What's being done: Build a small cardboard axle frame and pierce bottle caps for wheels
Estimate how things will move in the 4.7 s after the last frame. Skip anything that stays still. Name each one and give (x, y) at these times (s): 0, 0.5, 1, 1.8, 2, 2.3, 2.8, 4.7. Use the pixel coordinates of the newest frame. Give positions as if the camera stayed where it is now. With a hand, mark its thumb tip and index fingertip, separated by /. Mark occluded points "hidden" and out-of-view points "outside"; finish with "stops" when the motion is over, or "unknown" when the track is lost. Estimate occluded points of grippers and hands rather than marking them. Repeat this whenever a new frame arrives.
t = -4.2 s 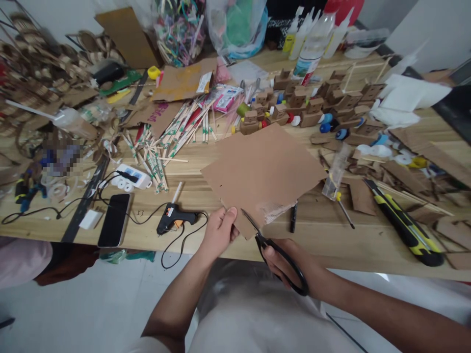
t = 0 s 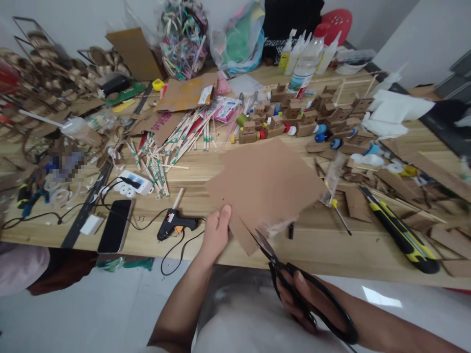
large brown cardboard sheet: (265, 186) (255, 185) (258, 184) (262, 174) (261, 171) (263, 167) (268, 165) (263, 178)
black scissors: (278, 267) (268, 249) (265, 246) (260, 250) (259, 250) (258, 250) stops
left hand: (233, 202)/(224, 227) (231, 204)/(219, 230) (233, 207)/(224, 236) (232, 211)/(221, 241) (232, 210)/(219, 241) (230, 210)/(218, 241) (220, 210)/(213, 237) (217, 202)/(208, 228)
right hand: (295, 270)/(292, 301) (278, 249)/(282, 273) (271, 243)/(277, 266) (262, 256)/(267, 267) (258, 256)/(265, 266) (244, 257)/(264, 266) (242, 261)/(262, 268) (250, 256)/(252, 268)

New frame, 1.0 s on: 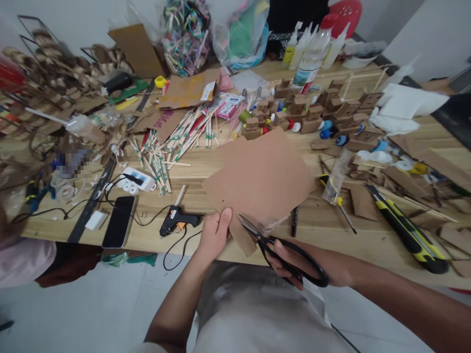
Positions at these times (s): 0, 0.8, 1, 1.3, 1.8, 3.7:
large brown cardboard sheet: (261, 180) (264, 171) (264, 167) (266, 163) (271, 161) (265, 175)
black scissors: (266, 242) (261, 247) (261, 246) (260, 247) (259, 248) (256, 247)
left hand: (235, 204)/(226, 233) (234, 207)/(223, 237) (234, 207)/(221, 237) (232, 206)/(220, 237) (221, 206)/(215, 234) (218, 198)/(210, 224)
right hand: (273, 240)/(279, 262) (263, 252)/(269, 264) (259, 253)/(267, 263) (246, 253)/(266, 263) (244, 257)/(263, 264) (251, 252)/(253, 264)

